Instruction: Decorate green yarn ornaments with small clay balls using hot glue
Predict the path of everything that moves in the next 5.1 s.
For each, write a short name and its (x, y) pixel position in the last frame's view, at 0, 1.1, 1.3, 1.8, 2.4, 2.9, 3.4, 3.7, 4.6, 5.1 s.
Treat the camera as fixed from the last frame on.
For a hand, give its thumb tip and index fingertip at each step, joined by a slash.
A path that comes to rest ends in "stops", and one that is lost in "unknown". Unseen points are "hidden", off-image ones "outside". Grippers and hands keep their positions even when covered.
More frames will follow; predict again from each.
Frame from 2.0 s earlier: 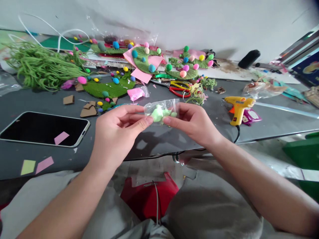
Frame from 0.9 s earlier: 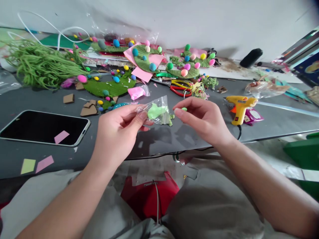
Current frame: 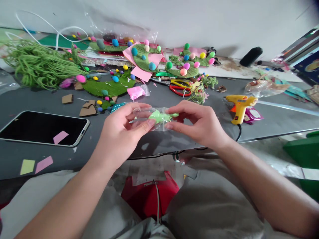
clear bag of light green clay: (158, 118) (139, 117) (136, 125) stops
small light green clay ball: (175, 115) hidden hidden hidden hidden (167, 101) hidden hidden (156, 111) (154, 110)
left hand: (156, 120)/(150, 108) (135, 118)/(139, 103) (137, 114)/(144, 101) (151, 102)/(150, 96) (144, 100)/(144, 94) (152, 104)/(153, 100) (151, 103)/(152, 99) (156, 103)/(159, 105) (164, 104)/(162, 110) (162, 101)/(161, 112)
right hand: (166, 128)/(166, 115) (177, 108)/(172, 105) (167, 118)/(169, 117) (158, 115)/(159, 113) (153, 109)/(152, 114) (163, 106)/(158, 101) (166, 104)/(160, 106) (166, 106)/(159, 104) (202, 116)/(205, 124) (233, 109)/(240, 119)

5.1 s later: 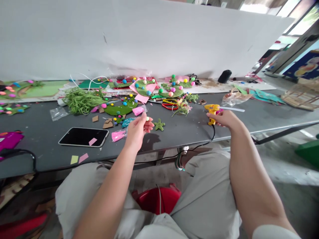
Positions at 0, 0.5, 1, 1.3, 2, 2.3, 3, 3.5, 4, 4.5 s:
small light green clay ball: (148, 119) hidden hidden hidden (150, 125) (151, 125) (153, 126) (158, 131) stops
green yarn star ornament: (159, 125) (159, 125) (161, 130) (162, 134) stops
yellow hot glue gun: (212, 110) (213, 104) (184, 115) (178, 121) (174, 122) (173, 123) (176, 125) (186, 117) (188, 117) hidden
left hand: (150, 114)/(152, 120) (163, 123)/(160, 128) (164, 136)/(163, 138) (160, 138)/(158, 138) (151, 127)/(152, 124) (152, 126)/(152, 127) (154, 128)/(155, 125) (157, 132)/(160, 129) (159, 131)/(161, 132) (141, 130)/(145, 126)
right hand: (209, 116)/(216, 122) (206, 111)/(204, 111) (176, 120)/(178, 122) (172, 130)/(176, 131) (172, 131)/(176, 131) (173, 132)/(178, 133) (177, 133)/(181, 135) (184, 126)/(190, 129) (185, 126)/(190, 128) unknown

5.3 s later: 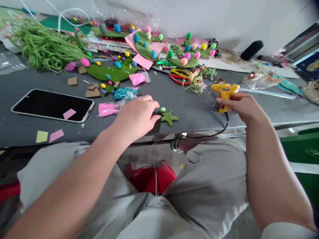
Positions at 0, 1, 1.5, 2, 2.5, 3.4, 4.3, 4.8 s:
small light green clay ball: (163, 110) (168, 106) (172, 95) (176, 95) (175, 98) (175, 96) (175, 97) (173, 100)
green yarn star ornament: (168, 117) (169, 114) (171, 103) (173, 103) (170, 102) (169, 103) (169, 106) (170, 108)
left hand: (155, 115)/(156, 111) (162, 117)/(162, 115) (172, 105)/(168, 102) (176, 106)/(172, 102) (171, 107)/(170, 100) (168, 108)/(171, 91) (167, 109)/(174, 93) (168, 109)/(166, 96)

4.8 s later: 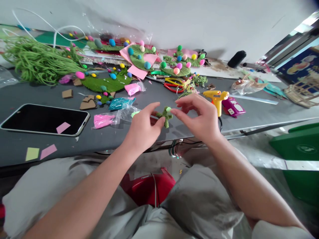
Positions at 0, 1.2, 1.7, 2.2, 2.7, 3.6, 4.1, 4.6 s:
small light green clay ball: (168, 110) (162, 113) stops
green yarn star ornament: (165, 116) (160, 121) stops
clear bag of pink clay: (105, 119) (105, 119) (92, 113) (148, 110) (153, 113) (158, 107) (158, 112) (156, 111)
left hand: (163, 118)/(161, 105) (104, 117)/(105, 107) (96, 118)/(93, 112) (149, 115)/(150, 106) (153, 116)/(154, 110) (162, 108)/(155, 99) (168, 114)/(157, 110) (161, 111)/(152, 106)
right hand: (173, 110)/(176, 106) (154, 106)/(165, 114) (156, 103)/(165, 111) (160, 107)/(159, 103) (164, 113)/(170, 107) (163, 116)/(163, 108) (159, 121)/(159, 115) (160, 115)/(163, 114)

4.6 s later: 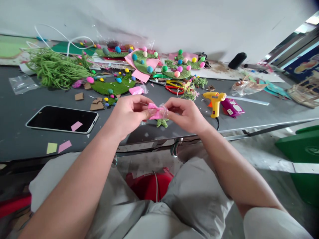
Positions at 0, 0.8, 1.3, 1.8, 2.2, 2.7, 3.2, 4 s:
clear bag of pink clay: (157, 112) (153, 108) (148, 103) (149, 104) (151, 105) (151, 105) (154, 104) (157, 105)
left hand: (162, 111)/(154, 107) (156, 107)/(150, 104) (149, 103)/(145, 96) (150, 104)/(147, 98) (151, 105)/(148, 97) (151, 106)/(149, 98) (157, 108)/(152, 99) (155, 104)/(152, 99)
right hand: (161, 115)/(164, 114) (162, 110)/(163, 111) (169, 102)/(170, 108) (168, 105)/(170, 109) (169, 102)/(167, 107) (170, 104)/(166, 101) (163, 107)/(166, 114) (170, 102)/(176, 112)

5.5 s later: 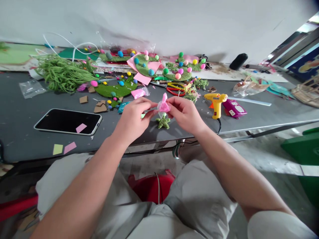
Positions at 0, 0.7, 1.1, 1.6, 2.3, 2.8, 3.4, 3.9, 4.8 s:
left hand: (157, 110)/(160, 108) (162, 112)/(164, 104) (159, 109)/(158, 109) (157, 106)/(156, 100) (156, 105)/(158, 106) (154, 106)/(156, 108) (160, 105)/(158, 108) (155, 104)/(154, 108) (151, 102)/(153, 105)
right hand: (162, 104)/(164, 110) (165, 105)/(167, 109) (166, 106)/(168, 108) (172, 102)/(172, 107) (169, 102)/(171, 109) (165, 103)/(167, 111) (166, 103)/(167, 110) (164, 102)/(166, 110) (164, 99)/(164, 106)

